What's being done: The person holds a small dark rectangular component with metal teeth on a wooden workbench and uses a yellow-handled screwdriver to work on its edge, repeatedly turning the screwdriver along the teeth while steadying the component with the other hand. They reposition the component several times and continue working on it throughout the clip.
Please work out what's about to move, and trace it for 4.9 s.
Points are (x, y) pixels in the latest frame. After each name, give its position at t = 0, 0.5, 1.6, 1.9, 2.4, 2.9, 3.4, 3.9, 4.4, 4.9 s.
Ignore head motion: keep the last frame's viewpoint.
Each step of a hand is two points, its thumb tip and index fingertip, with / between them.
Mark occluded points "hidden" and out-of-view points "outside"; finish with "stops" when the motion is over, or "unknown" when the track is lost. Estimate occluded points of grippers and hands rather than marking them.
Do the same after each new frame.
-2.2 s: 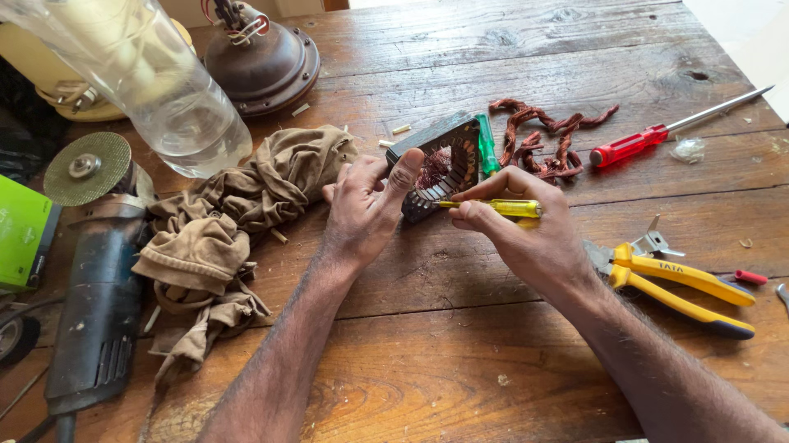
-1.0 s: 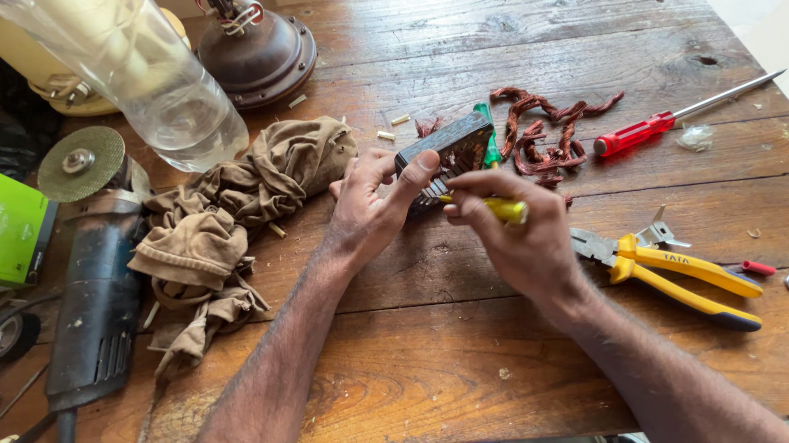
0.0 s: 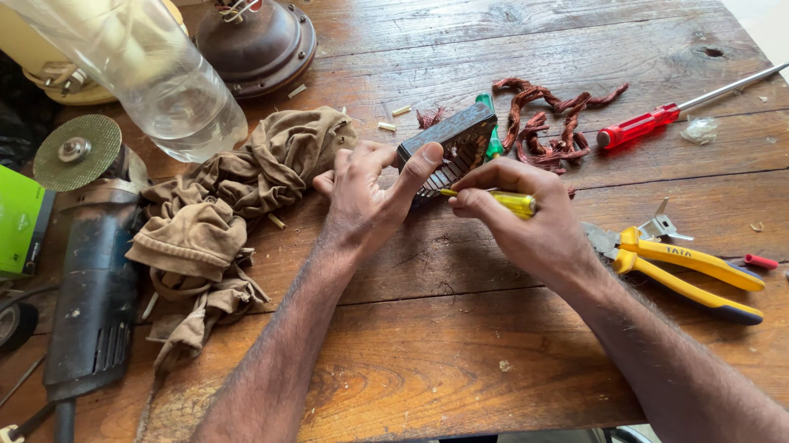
yellow-handled screwdriver: (501, 201) (490, 208) (502, 201) (498, 201) (502, 197) (500, 202) (491, 195) (489, 185) (485, 184) (483, 187)
left hand: (433, 164)/(407, 176) (428, 163)/(420, 173) (434, 206)/(429, 186) (431, 205)/(431, 184) (432, 206)/(430, 186) (431, 206)/(434, 185) (427, 201)/(431, 179) (423, 206)/(427, 187) stops
right hand: (465, 195)/(457, 191) (459, 200)/(453, 188) (466, 195)/(464, 180) (462, 197)/(461, 183) (464, 196)/(455, 187) (465, 192)/(449, 194) (459, 185)/(443, 187) (456, 173)/(437, 172) (451, 175)/(439, 168) (446, 180)/(438, 169)

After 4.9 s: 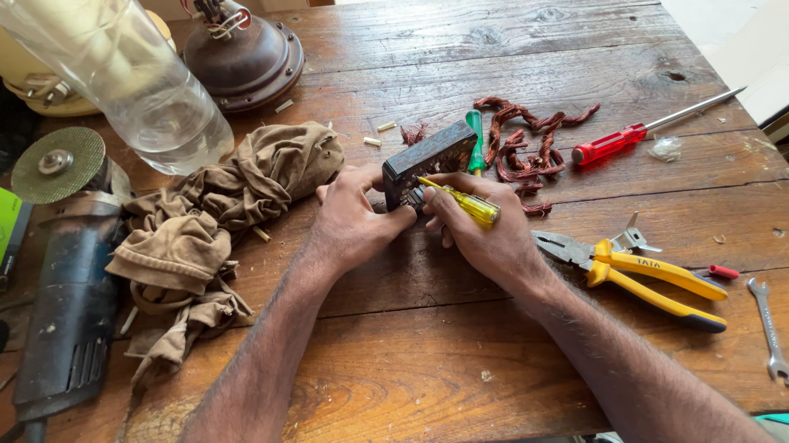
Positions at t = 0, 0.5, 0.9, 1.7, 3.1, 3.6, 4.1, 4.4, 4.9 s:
yellow-handled screwdriver: (465, 201) (467, 203) (467, 209) (468, 223) (468, 223) (467, 223) (469, 222) stops
left hand: (410, 215)/(408, 198) (419, 216)/(406, 195) (420, 217)/(403, 204) (423, 208)/(397, 181) (417, 185)/(386, 137) (420, 202)/(384, 129) (418, 201)/(392, 137) (418, 205)/(390, 130) (414, 201)/(395, 140)
right hand: (429, 193)/(422, 183) (435, 194)/(429, 185) (432, 201)/(428, 188) (430, 210)/(441, 210) (433, 212)/(444, 212) (432, 210)/(445, 212) (436, 210)/(445, 209) (440, 202)/(449, 202) (441, 204)/(450, 202)

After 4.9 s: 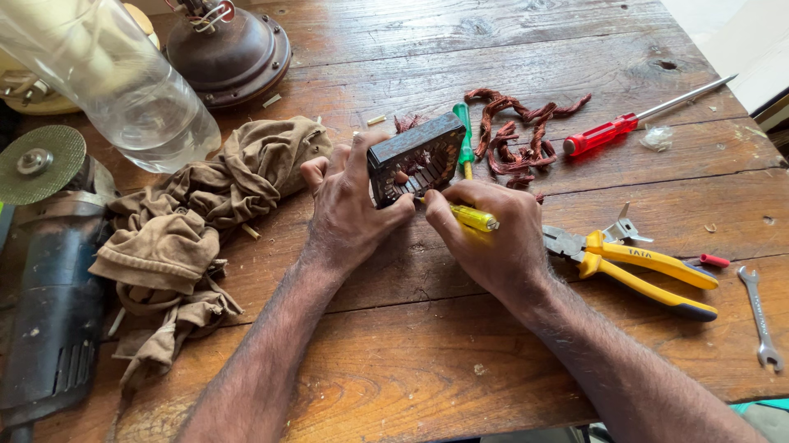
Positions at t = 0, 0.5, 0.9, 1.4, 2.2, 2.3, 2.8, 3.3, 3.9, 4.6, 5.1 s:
dark metal stator core with copper windings: (414, 159) (416, 160) (418, 159) (419, 157) (411, 159) (409, 160) (402, 159) (407, 162) (412, 161) (418, 176) (421, 171)
yellow-handled screwdriver: (465, 214) (477, 204) (470, 212) (468, 211) (455, 208) (445, 208) (440, 208) (440, 216) (445, 209) (578, 183) (484, 216)
left hand: (405, 195)/(384, 134) (406, 210)/(380, 145) (409, 207)/(385, 172) (410, 210)/(380, 170) (363, 170)/(372, 165) (367, 170)/(378, 159) (385, 176)/(384, 165) (395, 166)/(381, 163) (382, 185)/(394, 169) (441, 187)/(407, 143) (422, 164)/(414, 142)
right hand: (431, 198)/(441, 196) (441, 193)/(439, 192) (435, 211)/(431, 199) (436, 209)/(432, 194) (438, 201)/(428, 185) (419, 205)/(412, 187) (431, 213)/(421, 185) (433, 217)/(422, 190) (430, 214)/(422, 182) (543, 156)/(576, 157) (453, 224)/(453, 208)

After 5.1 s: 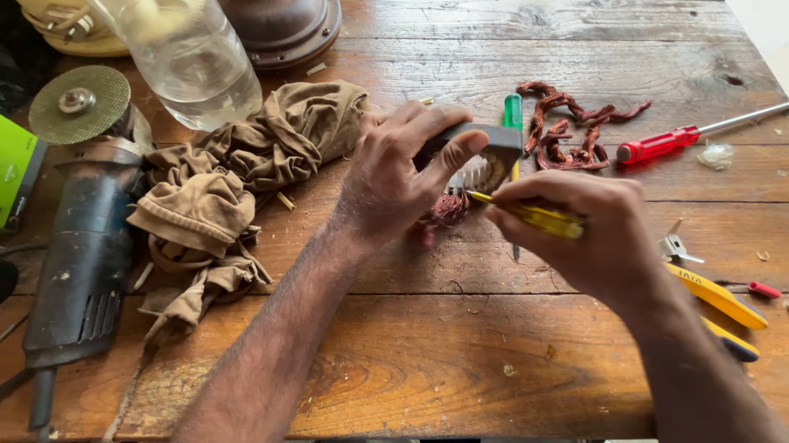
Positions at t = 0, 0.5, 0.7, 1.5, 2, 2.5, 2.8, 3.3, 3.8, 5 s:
dark metal stator core with copper windings: (471, 160) (471, 156) (474, 156) (472, 154) (473, 154) (474, 153) (475, 153) (475, 150) (456, 128) (460, 137)
yellow-handled screwdriver: (533, 214) (516, 210) (532, 209) (513, 204) (533, 206) (534, 210) (529, 207) (532, 206) (531, 189) (532, 173)
left hand: (476, 152)/(465, 129) (490, 160)/(467, 137) (487, 153)/(468, 132) (491, 147)/(465, 124) (492, 156)/(462, 127) (493, 154)/(464, 129) (492, 155)/(465, 127) (489, 154)/(461, 123) (466, 86)/(440, 115) (475, 116)/(442, 104)
right hand: (498, 218)/(500, 202) (480, 195)/(487, 174) (501, 186)/(505, 178) (481, 183)/(485, 176) (501, 187)/(501, 180) (499, 190)/(503, 175) (497, 191)/(497, 178) (500, 189)/(508, 180) (510, 168)/(485, 170) (500, 153)/(494, 154)

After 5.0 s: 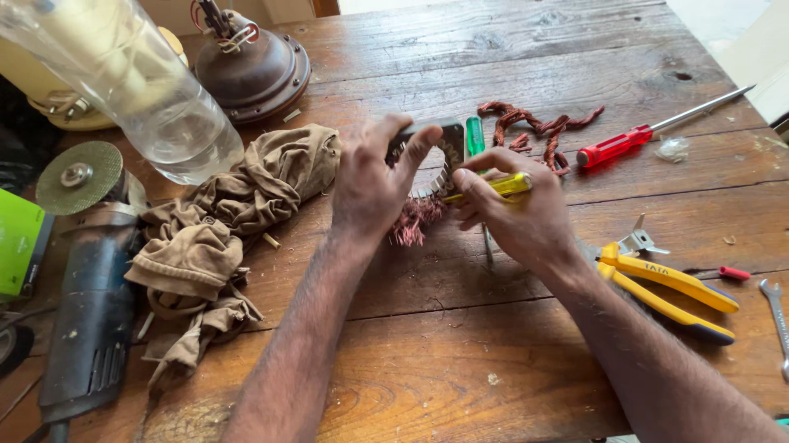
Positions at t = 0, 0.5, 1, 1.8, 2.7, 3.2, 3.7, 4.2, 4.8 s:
dark metal stator core with copper windings: (427, 162) (437, 171) (439, 168) (444, 159) (443, 165) (443, 161) (445, 164) (446, 151) (416, 158)
yellow-handled screwdriver: (496, 188) (511, 209) (490, 218) (508, 200) (488, 213) (494, 223) (491, 212) (508, 216) (509, 196)
left hand: (433, 143)/(409, 134) (453, 149)/(422, 163) (472, 147)/(435, 158) (472, 136)/(433, 165) (472, 146)/(430, 170) (474, 140)/(434, 167) (477, 176)/(443, 151) (475, 148)/(430, 158) (430, 136)/(407, 141)
right hand: (463, 173)/(459, 174) (469, 189)/(467, 193) (448, 208)/(450, 201) (467, 183)/(453, 202) (449, 191)/(449, 208) (455, 198)/(459, 210) (460, 195)/(462, 204) (474, 194)/(463, 214) (481, 183)/(460, 180)

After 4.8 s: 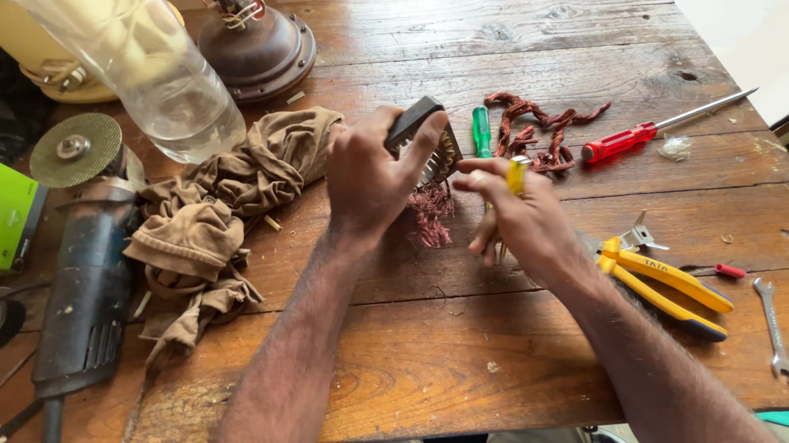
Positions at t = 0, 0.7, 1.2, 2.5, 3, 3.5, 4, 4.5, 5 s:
dark metal stator core with copper windings: (423, 145) (436, 145) (434, 144) (434, 148) (408, 123) (448, 146) (456, 147) (431, 124) (452, 134)
yellow-handled screwdriver: (514, 187) (493, 194) (486, 190) (482, 184) (517, 188) (507, 188) (500, 188) (484, 224) (511, 221)
left hand: (439, 123)/(413, 128) (465, 135)/(432, 133) (461, 132)/(423, 127) (460, 140)/(427, 131) (404, 106)/(394, 110) (484, 154)/(440, 127) (489, 151)/(452, 125) (437, 101)/(411, 92) (491, 141)/(451, 109)
right hand: (487, 173)/(465, 170) (447, 198)/(447, 193) (451, 199)/(454, 200) (450, 196)/(460, 216) (475, 170)/(459, 165) (462, 186)/(466, 175) (469, 175)/(469, 189) (450, 189)/(452, 186) (497, 156)/(471, 182)

